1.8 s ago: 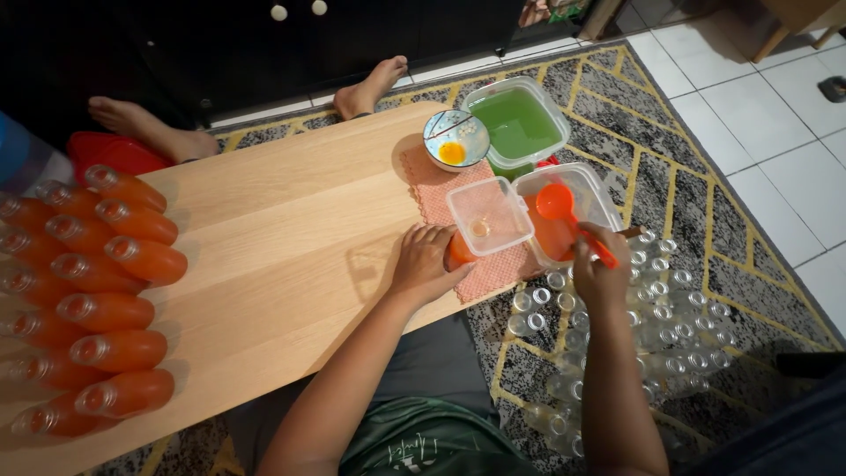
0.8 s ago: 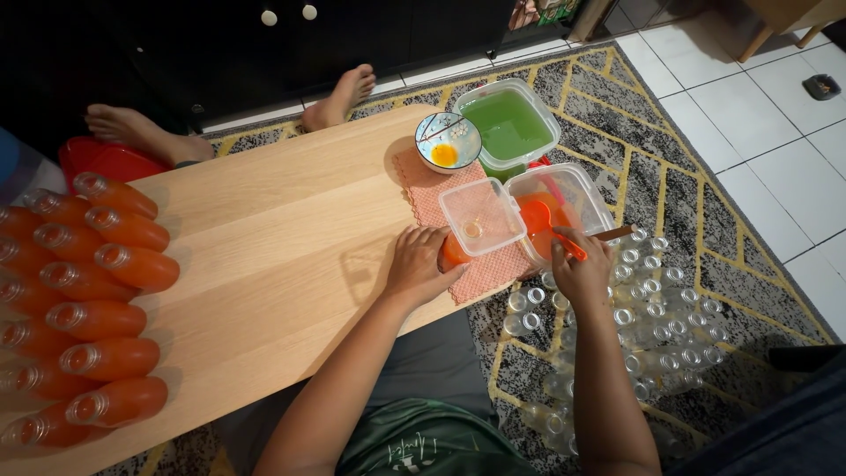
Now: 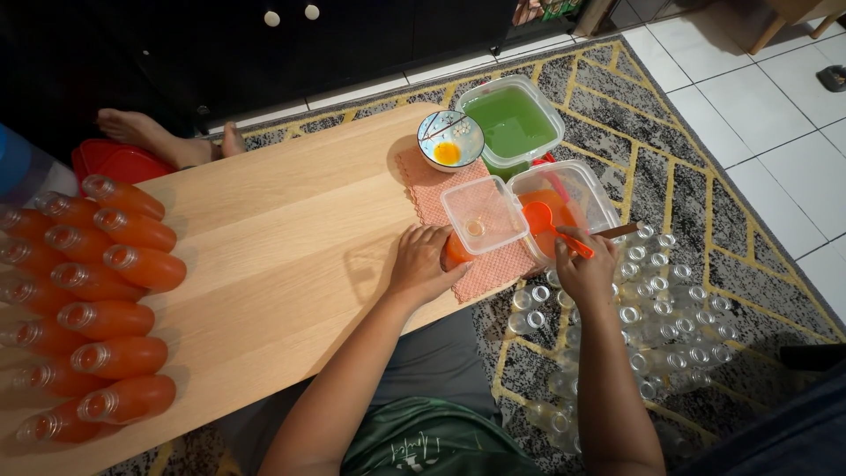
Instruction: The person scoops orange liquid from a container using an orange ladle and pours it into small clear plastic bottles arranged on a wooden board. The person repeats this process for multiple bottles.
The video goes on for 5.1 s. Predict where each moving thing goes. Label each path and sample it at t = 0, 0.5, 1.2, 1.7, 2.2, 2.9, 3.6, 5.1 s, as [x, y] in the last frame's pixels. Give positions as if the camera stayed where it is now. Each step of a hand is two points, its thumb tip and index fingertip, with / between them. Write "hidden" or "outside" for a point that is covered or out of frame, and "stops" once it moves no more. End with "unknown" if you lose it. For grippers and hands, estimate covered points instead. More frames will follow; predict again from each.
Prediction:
orange plastic ladle: [555, 231] [555, 231] [556, 233] [556, 233] [561, 228] [575, 221] [588, 213] [535, 233]
right hand: [559, 243]/[559, 232] [559, 243]/[559, 232] [559, 243]/[557, 234] [559, 244]/[558, 234] [569, 238]/[566, 231] [590, 230]/[585, 224] [614, 222]/[603, 215] [564, 255]/[552, 242]

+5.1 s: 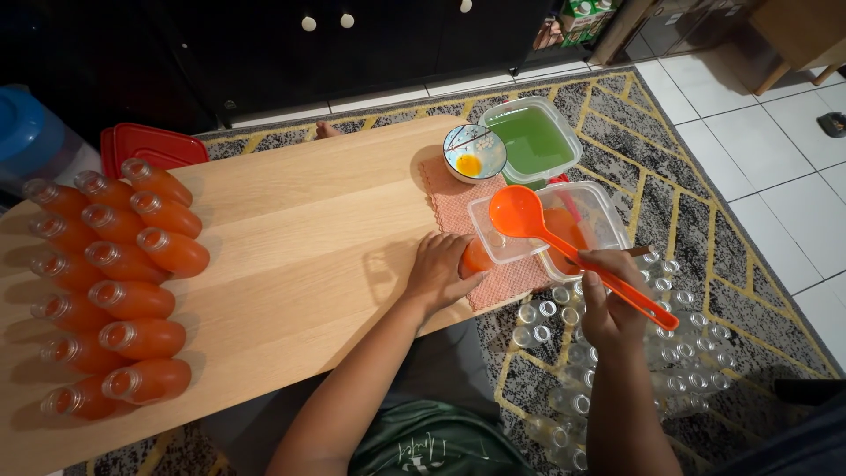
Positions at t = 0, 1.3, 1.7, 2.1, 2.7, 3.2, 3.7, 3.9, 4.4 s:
orange plastic ladle: [560, 246] [562, 254] [558, 261] [599, 237] [563, 241] stops
right hand: [589, 269]/[577, 255] [583, 290]/[577, 273] [582, 304]/[575, 290] [611, 256]/[607, 249] [565, 259]/[567, 248] [565, 259]/[565, 246] [564, 259]/[565, 249] [564, 258]/[565, 249] [569, 254]/[570, 248]

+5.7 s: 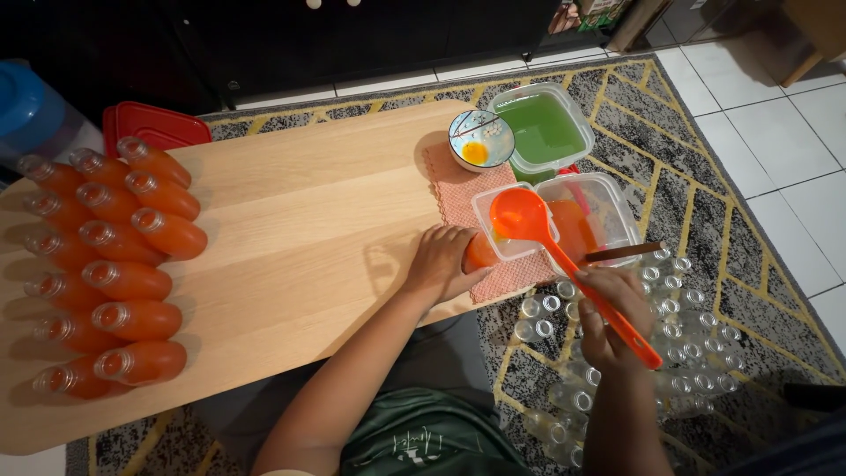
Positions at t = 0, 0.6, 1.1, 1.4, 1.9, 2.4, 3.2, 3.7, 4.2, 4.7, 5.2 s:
orange plastic ladle: [559, 257] [554, 255] [604, 232] [574, 238] [582, 235] [577, 240] [574, 249] [579, 239] [583, 235] [596, 235] [641, 244]
right hand: [581, 298]/[575, 278] [580, 301]/[565, 294] [618, 260]/[615, 252] [579, 249]/[583, 247] [582, 250]/[580, 245] [583, 250]/[581, 245] [579, 246]/[578, 253] [589, 249]/[585, 250] [592, 253]/[591, 247] [617, 249]/[608, 246] [686, 266]/[671, 257]

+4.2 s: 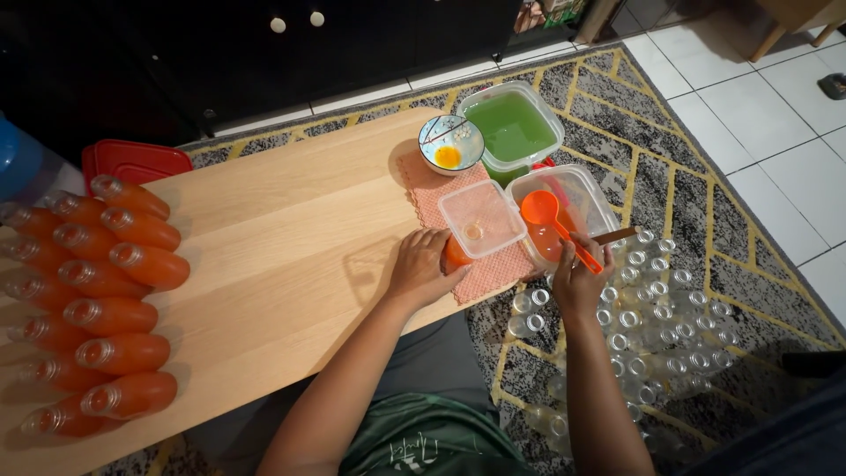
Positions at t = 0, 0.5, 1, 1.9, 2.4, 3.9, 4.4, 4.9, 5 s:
orange plastic ladle: [558, 227] [569, 226] [603, 231] [538, 239] [537, 245] [550, 229] [550, 233] [568, 228] [576, 223]
right hand: [568, 244]/[567, 238] [589, 238]/[582, 235] [645, 248]/[632, 241] [566, 283]/[562, 262] [566, 285]/[560, 273] [554, 241]/[557, 236] [557, 239]/[556, 241] [593, 233]/[579, 237] [604, 230]/[589, 234]

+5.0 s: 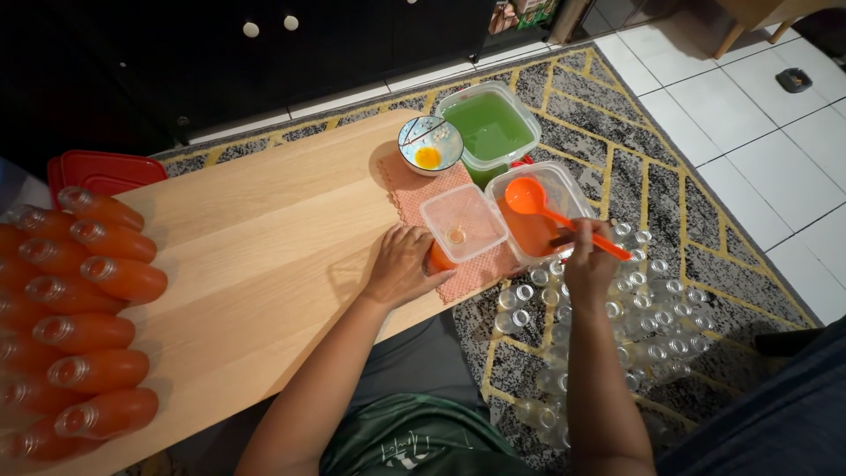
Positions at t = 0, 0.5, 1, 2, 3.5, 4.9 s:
orange plastic ladle: [556, 217] [581, 225] [518, 249] [538, 220] [565, 213] [516, 247]
right hand: [583, 223]/[569, 227] [632, 244]/[601, 239] [545, 288]/[536, 278] [543, 234]/[543, 225] [599, 217]/[579, 216] [548, 277]/[534, 261]

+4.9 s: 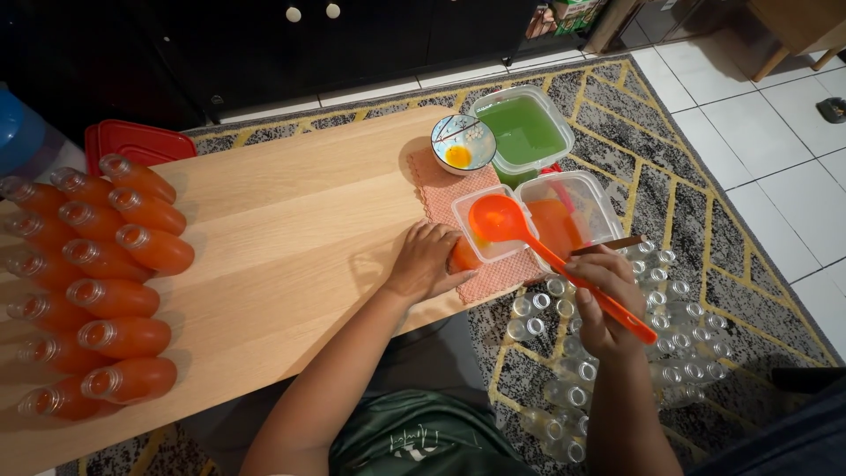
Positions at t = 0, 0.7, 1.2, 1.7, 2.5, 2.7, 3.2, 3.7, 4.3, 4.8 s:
orange plastic ladle: [547, 255] [587, 239] [553, 234] [549, 232] [557, 240] [566, 233] [605, 222] [599, 240] [557, 248] [552, 253]
right hand: [579, 289]/[564, 271] [614, 289]/[607, 263] [559, 251]/[557, 240] [552, 247]/[553, 235] [565, 240]/[559, 238] [584, 238]/[575, 234] [639, 235]/[617, 226] [641, 269]/[614, 247] [591, 284]/[575, 263] [579, 298]/[568, 273]

